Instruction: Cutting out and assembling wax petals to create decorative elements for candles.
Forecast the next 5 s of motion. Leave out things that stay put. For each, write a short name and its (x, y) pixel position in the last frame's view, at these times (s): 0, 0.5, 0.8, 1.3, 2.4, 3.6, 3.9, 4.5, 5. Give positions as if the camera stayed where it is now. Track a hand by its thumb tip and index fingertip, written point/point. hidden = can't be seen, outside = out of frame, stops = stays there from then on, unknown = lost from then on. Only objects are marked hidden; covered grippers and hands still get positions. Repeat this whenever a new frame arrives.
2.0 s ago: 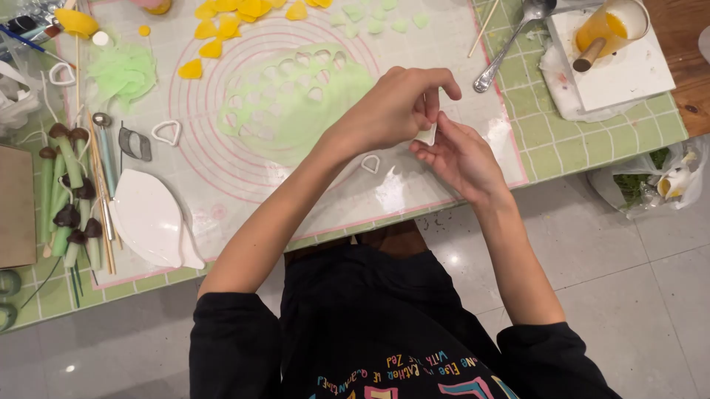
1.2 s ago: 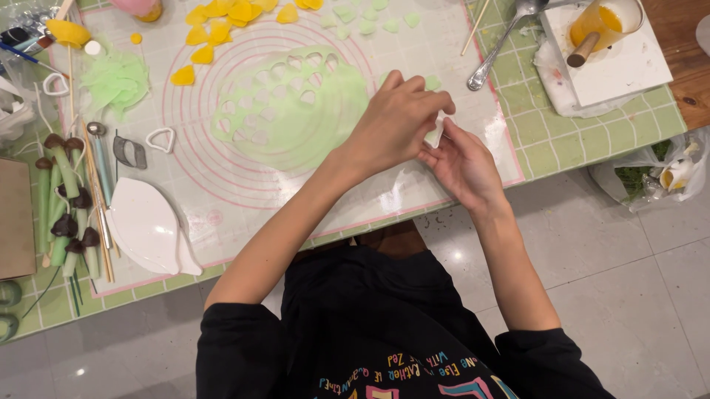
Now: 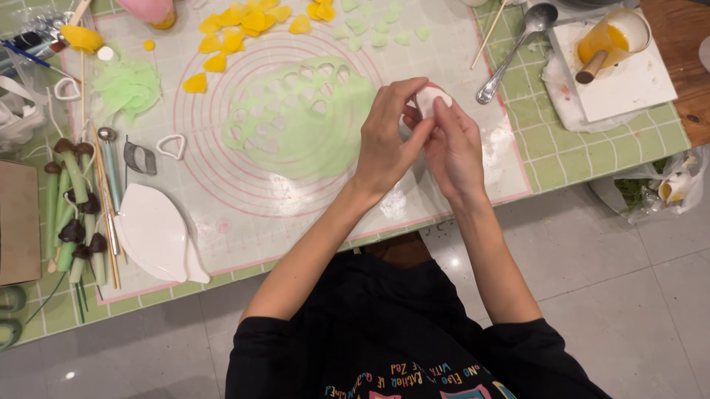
white petal mold, concave half: (443, 100) (418, 102) (408, 107) (415, 105) (416, 105) (454, 117) (454, 124) (454, 112) (467, 98)
white petal mold, convex half: (429, 102) (417, 109) (407, 113) (413, 110) (413, 110) (405, 137) stops
small green wax petal: hidden hidden hidden hidden hidden (454, 115) (447, 120) (429, 112) hidden
left hand: (430, 122)/(422, 82) (414, 107)/(417, 92) (397, 102)/(403, 98) (403, 102)/(410, 92) (405, 104)/(409, 93) (414, 151)/(408, 123) (440, 122)/(435, 112) (424, 102)/(421, 101) (393, 78)/(399, 74)
right hand: (443, 101)/(422, 86) (417, 108)/(408, 91) (400, 112)/(399, 100) (412, 106)/(405, 93) (413, 108)/(407, 94) (481, 117)/(455, 101) (470, 121)/(456, 115) (473, 110)/(465, 98) (489, 102)/(474, 82)

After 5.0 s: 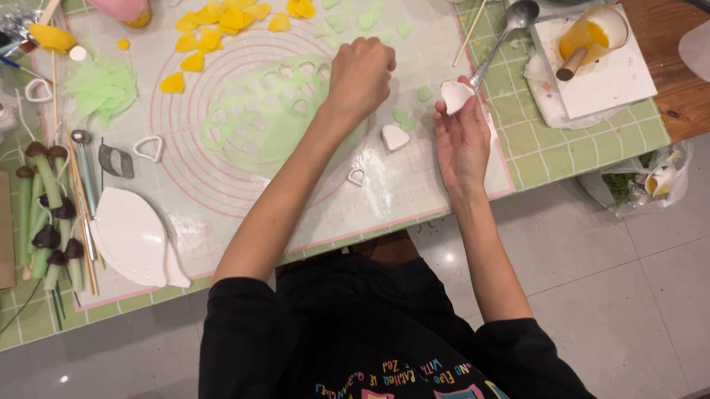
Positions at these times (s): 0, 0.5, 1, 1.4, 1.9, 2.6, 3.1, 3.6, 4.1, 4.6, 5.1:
white petal mold, concave half: (455, 95) (444, 99) (429, 116) (424, 113) (432, 107) (435, 108) (435, 106) (436, 105) (433, 115) (439, 108) (435, 118)
white petal mold, convex half: (395, 137) (395, 137) (395, 137) (395, 137) (395, 137) (428, 102) (437, 109) (436, 110) (431, 121) (438, 117) (435, 123)
left hand: (380, 75)/(386, 70) (378, 95)/(376, 88) (423, 112)/(427, 96) (408, 124)/(417, 116) (396, 115)/(399, 101) (428, 128)/(431, 86) (425, 133)/(443, 92) (435, 116)/(437, 98) (429, 116)/(431, 115) (444, 130)/(439, 102) (443, 124)/(434, 117)
right hand: (477, 100)/(462, 79) (464, 101)/(445, 83) (447, 106)/(424, 108) (445, 107)/(419, 103) (455, 102)/(431, 89) (462, 100)/(429, 97) (441, 108)/(427, 94) (442, 116)/(435, 97) (435, 121)/(432, 112) (447, 125)/(437, 100) (444, 127)/(434, 111)

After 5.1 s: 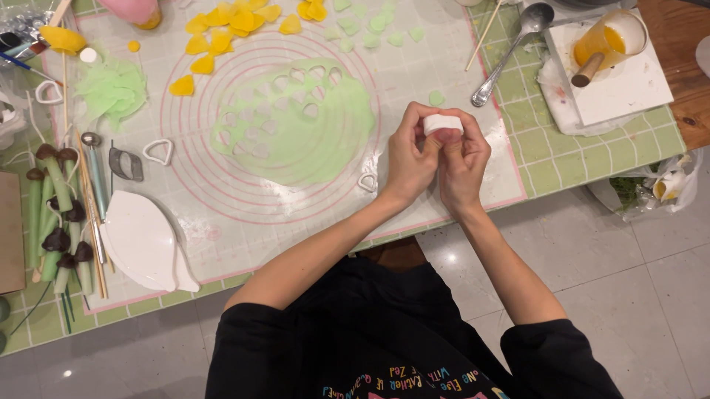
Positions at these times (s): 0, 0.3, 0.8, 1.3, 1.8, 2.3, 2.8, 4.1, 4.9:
white petal mold, concave half: (443, 120) (440, 120) (444, 107) (455, 108) (443, 125) (437, 127) (456, 104) (443, 104) (450, 101)
white petal mold, convex half: (443, 125) (440, 126) (438, 112) (404, 119) (406, 130) (408, 143) (408, 143) (408, 143) (411, 137)
small green wax petal: hidden hidden hidden (454, 110) (439, 124) (430, 127) hidden hidden hidden
small green wax petal: hidden hidden hidden hidden hidden (407, 116) (407, 116) (442, 106) (451, 103)
left hand: (451, 126)/(441, 118) (449, 125)/(436, 123) (441, 116)/(436, 99) (409, 116)/(399, 105) (434, 123)/(429, 117) (427, 133)/(414, 121) (340, 12)/(335, 5) (438, 99)/(434, 94) (411, 151)/(420, 114)
right hand: (451, 130)/(441, 113) (452, 125)/(439, 113) (456, 119)/(436, 93) (476, 113)/(460, 92) (456, 125)/(444, 113) (448, 127)/(437, 111) (477, 106)/(458, 85) (457, 105)/(442, 85) (469, 104)/(453, 85)

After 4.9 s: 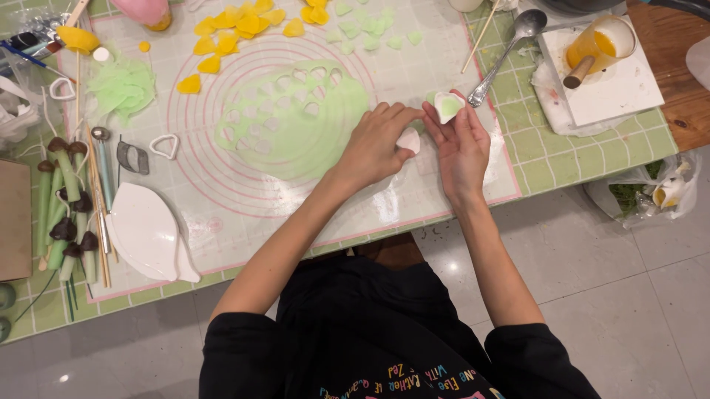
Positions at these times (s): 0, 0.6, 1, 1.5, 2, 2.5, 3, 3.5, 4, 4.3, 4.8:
white petal mold, concave half: (447, 106) (446, 108) (448, 108) (442, 100) (435, 92) (399, 84) (408, 69) (417, 75) (423, 72) (424, 81) (420, 99)
white petal mold, convex half: (408, 140) (424, 103) (441, 107) (441, 115) (433, 101) (394, 94) (402, 81) (413, 82) (419, 81) (421, 87) (410, 94)
left hand: (410, 154)/(418, 118) (432, 119)/(409, 75) (449, 120)/(429, 89) (441, 132)/(436, 88) (438, 101)/(442, 80) (402, 80)/(405, 75) (412, 82)/(407, 51) (417, 72)/(419, 73) (422, 85)/(426, 59) (425, 81)/(428, 75) (411, 83)/(411, 62)
right hand: (466, 109)/(450, 91) (458, 109)/(447, 92) (459, 112)/(447, 92) (454, 115)/(442, 97) (443, 104)/(437, 82) (408, 89)/(402, 79) (416, 77)/(411, 60) (425, 76)/(418, 68) (425, 85)/(428, 66) (428, 87)/(427, 76) (442, 98)/(419, 77)

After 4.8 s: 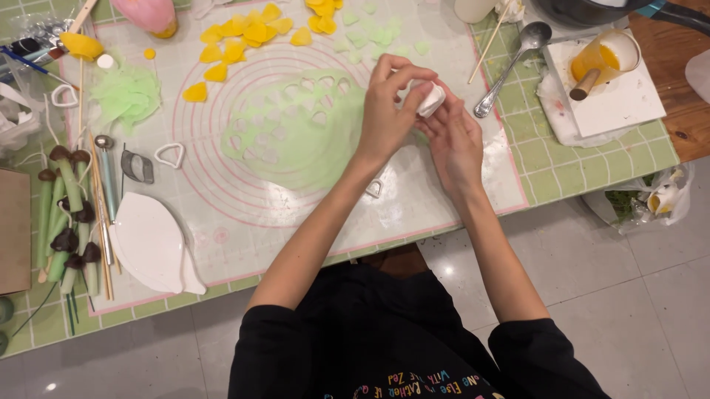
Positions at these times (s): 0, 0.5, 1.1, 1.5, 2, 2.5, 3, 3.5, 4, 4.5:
white petal mold, concave half: (435, 103) (447, 110) (447, 125) (450, 128) (444, 118) (473, 121) (453, 130) (452, 136) (468, 134) (464, 135)
white petal mold, convex half: (428, 99) (417, 103) (405, 165) stops
small green wax petal: hidden (448, 110) (447, 125) (445, 124) (430, 111) (445, 101) (459, 93) (449, 104) (448, 104) hidden
left hand: (427, 87)/(428, 66) (412, 89)/(411, 87) (429, 109)/(429, 100) (440, 136)/(433, 125) (421, 110)/(419, 109) (411, 15)/(411, 24) (454, 107)/(451, 103) (444, 104)/(451, 93) (446, 104)/(450, 94) (415, 53)/(420, 42)
right hand: (458, 102)/(434, 80) (464, 113)/(452, 91) (467, 129)/(449, 118) (458, 129)/(453, 121) (457, 120)/(446, 106) (496, 108)/(473, 102) (468, 107)/(454, 92) (459, 111)/(450, 97) (454, 112)/(453, 105) (478, 106)/(469, 97)

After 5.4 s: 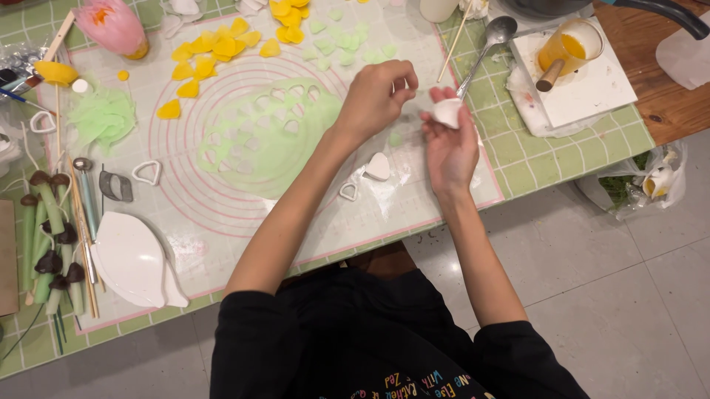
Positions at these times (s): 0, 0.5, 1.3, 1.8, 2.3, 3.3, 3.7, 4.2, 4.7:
white petal mold, concave half: (447, 112) (402, 119) (396, 126) (394, 127) (393, 124) (395, 130) (404, 119) (417, 111) (422, 111)
white petal mold, convex half: (377, 166) (377, 166) (377, 166) (377, 166) (377, 166) (377, 166) (377, 166) (374, 163) (407, 118)
small green wax petal: (417, 96) (399, 122) (392, 130) (391, 129) (390, 126) (391, 135) (402, 120) (416, 111) hidden
left hand: (406, 99)/(409, 92) (389, 118)/(399, 116) (379, 129)/(394, 126) (387, 121)/(392, 117) (383, 115)/(388, 106) (389, 117)/(396, 113) (423, 61)/(417, 64) (375, 183)/(369, 151) (416, 137)/(404, 106)
right hand: (467, 108)/(447, 89) (419, 115)/(402, 111) (412, 118)/(389, 113) (412, 118)/(390, 113) (411, 116)/(388, 110) (404, 122)/(386, 109) (422, 118)/(410, 117) (432, 112)/(416, 92) (434, 115)/(419, 92)

